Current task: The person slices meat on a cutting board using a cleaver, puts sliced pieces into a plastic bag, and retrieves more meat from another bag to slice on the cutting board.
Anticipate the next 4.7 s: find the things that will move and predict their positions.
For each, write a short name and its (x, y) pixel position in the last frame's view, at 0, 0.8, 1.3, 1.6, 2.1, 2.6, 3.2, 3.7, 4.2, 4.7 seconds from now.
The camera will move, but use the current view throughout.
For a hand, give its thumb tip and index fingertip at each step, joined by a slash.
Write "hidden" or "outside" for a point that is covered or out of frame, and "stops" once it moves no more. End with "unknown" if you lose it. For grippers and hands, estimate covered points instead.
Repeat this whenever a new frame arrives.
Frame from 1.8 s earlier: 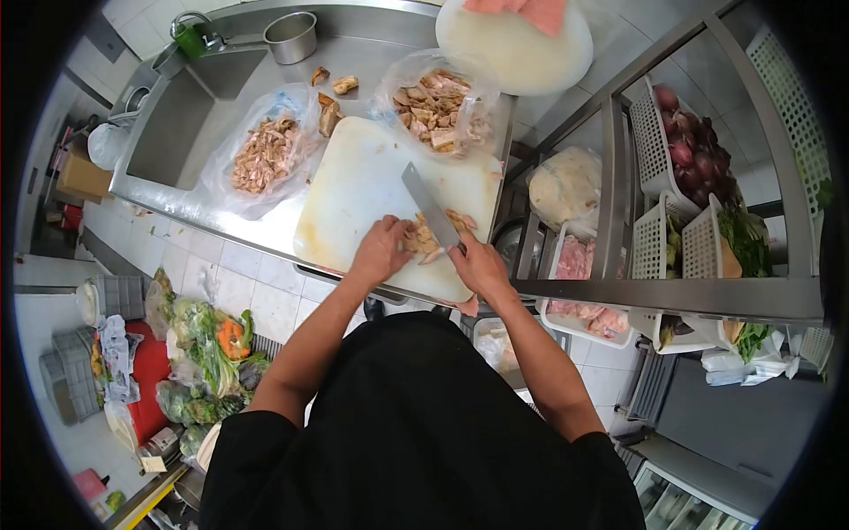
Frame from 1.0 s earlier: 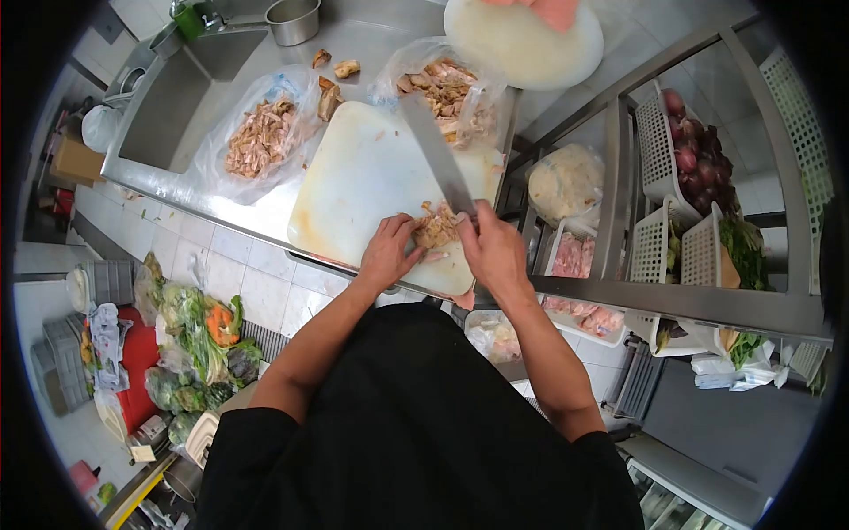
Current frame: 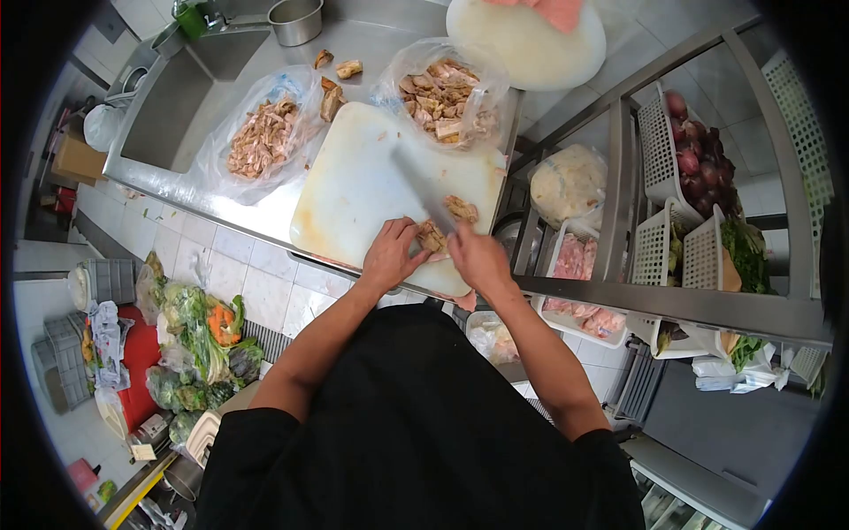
steel cleaver: (424, 192) (440, 158) (431, 167) (430, 174) (435, 169) (433, 164) (410, 215) (511, 206) (520, 185) (445, 155)
pile of sliced meat: (434, 235) (437, 228) (436, 231) (436, 223) (437, 225) (437, 223) (452, 211) (456, 210) (444, 214) (441, 214)
left hand: (425, 249)/(419, 224) (423, 244)/(419, 230) (422, 241)/(418, 230) (421, 240)/(417, 229) (416, 241)/(415, 233) (409, 237)/(411, 232) (408, 246)/(410, 241) (431, 231)/(424, 216) (432, 228)/(428, 195) (427, 233)/(423, 209)
right hand: (452, 233)/(462, 232) (459, 215)/(466, 208) (460, 218)/(468, 220) (456, 220)/(468, 216) (458, 220)/(468, 215) (455, 219)/(465, 214) (437, 247)/(446, 241) (519, 240)/(526, 241) (525, 230)/(534, 238) (475, 190)/(487, 193)

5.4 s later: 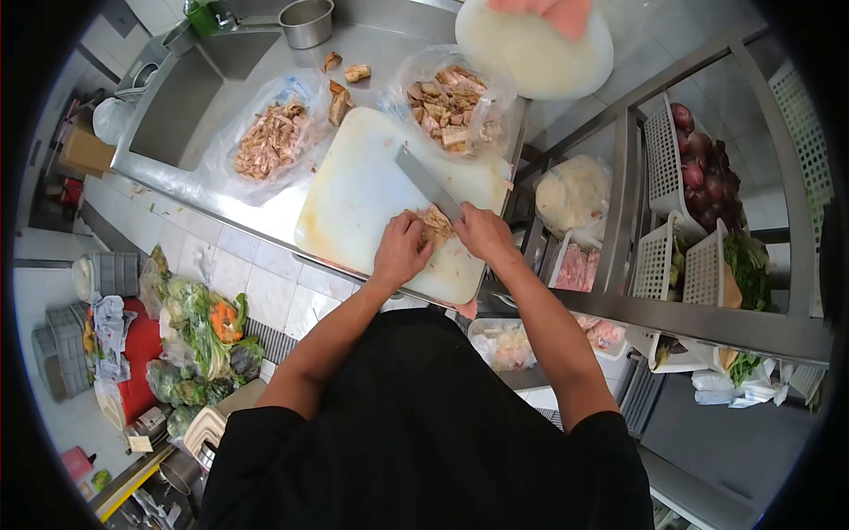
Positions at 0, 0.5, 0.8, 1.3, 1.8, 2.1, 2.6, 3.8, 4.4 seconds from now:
steel cleaver: (431, 185) (425, 184) (435, 164) (511, 221) (465, 245) (442, 246) (293, 158) (484, 251) (484, 250)
pile of sliced meat: (434, 223) (426, 229) (432, 225) (437, 223) (452, 215) (436, 207) (264, 102) hidden hidden
left hand: (430, 243)/(424, 226) (422, 251)/(416, 231) (423, 254)/(417, 234) (412, 242)/(407, 224) (462, 224)/(446, 189) (448, 212)/(433, 187) (286, 99)/(272, 87) (284, 128)/(283, 110) (263, 108)/(258, 89)
right hand: (461, 208)/(470, 210) (452, 210)/(461, 205) (461, 203)/(471, 203) (513, 252)/(514, 256) (465, 267)/(468, 269) (430, 265)/(434, 269) (291, 171)/(302, 179) (473, 284)/(476, 289) (475, 281)/(476, 287)

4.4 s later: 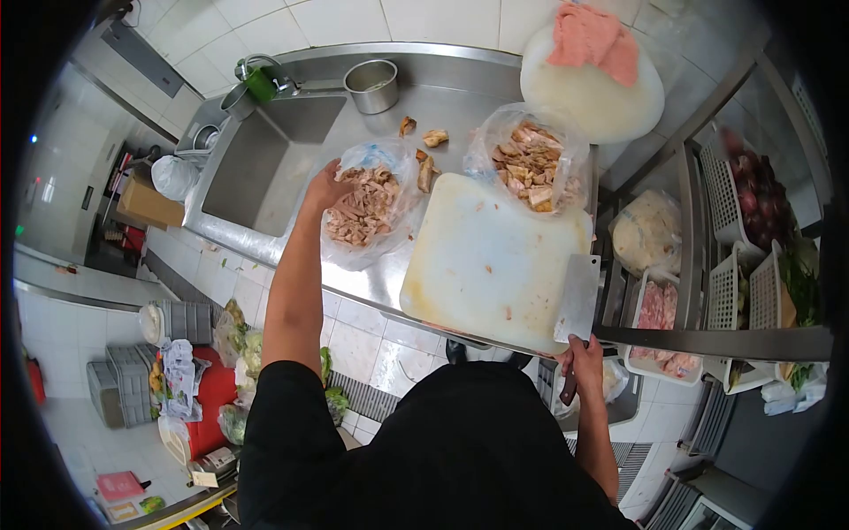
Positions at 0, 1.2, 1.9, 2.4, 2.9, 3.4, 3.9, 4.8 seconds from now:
steel cleaver: (577, 302) (567, 295) (588, 276) (576, 317) (580, 316) (579, 313) (579, 312) (578, 302)
left hand: (350, 177)/(341, 158) (373, 202)/(356, 184) (388, 187)/(383, 177) (542, 138)/(545, 133) (539, 143)/(530, 140) (492, 161)/(505, 142) (493, 129)/(480, 129) (509, 180)/(503, 176)
right hand: (571, 332)/(572, 337) (563, 328)/(563, 331) (586, 322)/(592, 315) (581, 357)/(586, 356) (592, 357)/(595, 351) (591, 353)/(596, 346) (589, 354)/(593, 349) (588, 343)/(592, 336)

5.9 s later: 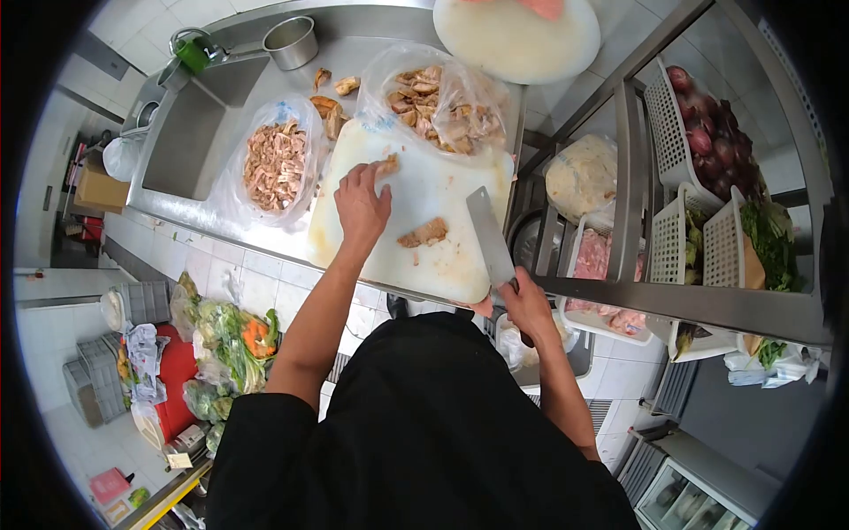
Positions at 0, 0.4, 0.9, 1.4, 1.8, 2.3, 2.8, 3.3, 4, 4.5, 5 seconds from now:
steel cleaver: (491, 238) (472, 228) (452, 229) (451, 219) (449, 223) (455, 192) (457, 189) (459, 187) (440, 213) (440, 202) (433, 189)
chunk of cooked meat: (423, 235) (450, 254) (448, 253) (448, 252) (447, 253) (451, 251) (452, 251) (450, 251) (446, 251) stops
left hand: (386, 183)/(374, 160) (441, 251)/(448, 232) (440, 255)/(441, 241) (438, 254)/(439, 242) (439, 255)/(438, 242) (439, 254)/(438, 242) (439, 254)/(437, 243) (430, 254)/(431, 242) stops
right hand: (502, 280)/(510, 273) (488, 273)/(497, 267) (478, 266)/(485, 260) (478, 259)/(486, 252) (477, 263)/(485, 255) (474, 251)/(484, 246) (475, 249)/(484, 243) (474, 251)/(484, 244) (463, 260)/(476, 258) (461, 250)/(474, 247) (454, 248)/(464, 242)

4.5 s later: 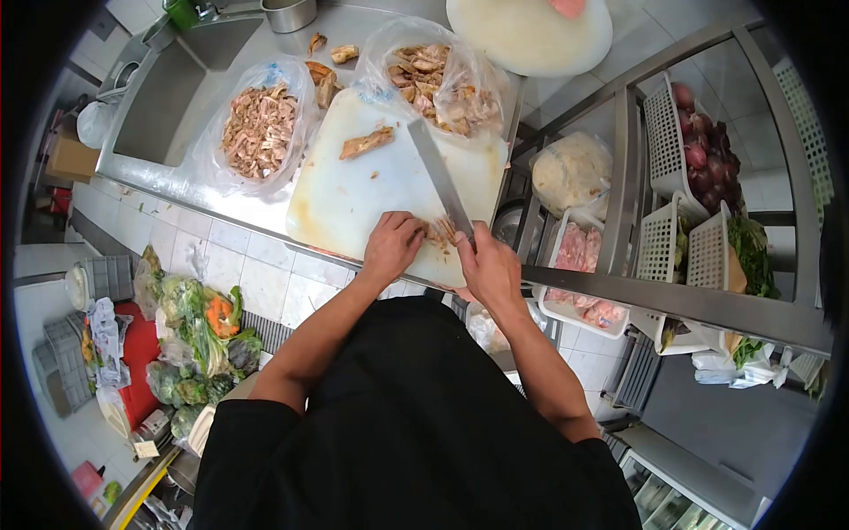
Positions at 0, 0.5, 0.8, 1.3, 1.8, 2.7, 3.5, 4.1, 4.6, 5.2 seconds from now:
steel cleaver: (442, 182) (437, 167) (436, 184) (443, 169) (426, 173) (419, 167) (471, 225) (466, 208) (442, 210) (445, 175)
chunk of cooked meat: (439, 232) (435, 230) (433, 232) (434, 230) (429, 229) (425, 227) (440, 227) (453, 209) stops
long strip of cooked meat: (367, 142) (367, 142) (367, 142) (367, 142) (367, 142) (367, 142) (383, 167) (407, 203) (430, 225) (435, 226)
left hand: (419, 232)/(420, 222) (418, 232)/(419, 224) (417, 232)/(418, 224) (415, 233)/(417, 226) (414, 232)/(416, 228) (413, 232)/(415, 228) (360, 184)/(373, 172) (386, 207)/(403, 195) (416, 232)/(422, 225) (414, 228)/(418, 221)
right hand: (461, 232)/(472, 230) (455, 230)/(464, 224) (455, 234)/(467, 230) (456, 231)/(469, 222) (451, 227)/(462, 226) (443, 222)/(454, 219) (483, 271)/(494, 274) (478, 252)/(489, 253) (466, 250)/(475, 247) (468, 230)/(478, 226)

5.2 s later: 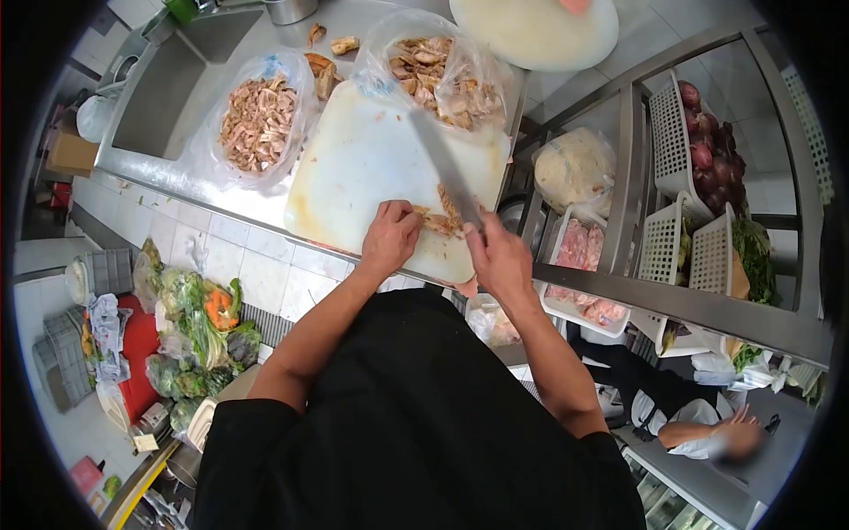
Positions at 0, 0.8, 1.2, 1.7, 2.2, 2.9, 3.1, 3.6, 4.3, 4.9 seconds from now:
steel cleaver: (446, 170) (433, 187) (437, 186) (436, 180) (448, 158) (426, 192) (447, 147) (431, 157) (428, 164) (418, 164)
right hand: (469, 226)/(479, 222) (460, 227)/(472, 228) (462, 226)/(475, 223) (459, 229)/(471, 224) (465, 217)/(475, 215) (448, 230)/(462, 227) (459, 207)/(476, 203) (449, 217)/(463, 212) (447, 215)/(463, 210) (439, 215)/(454, 213)

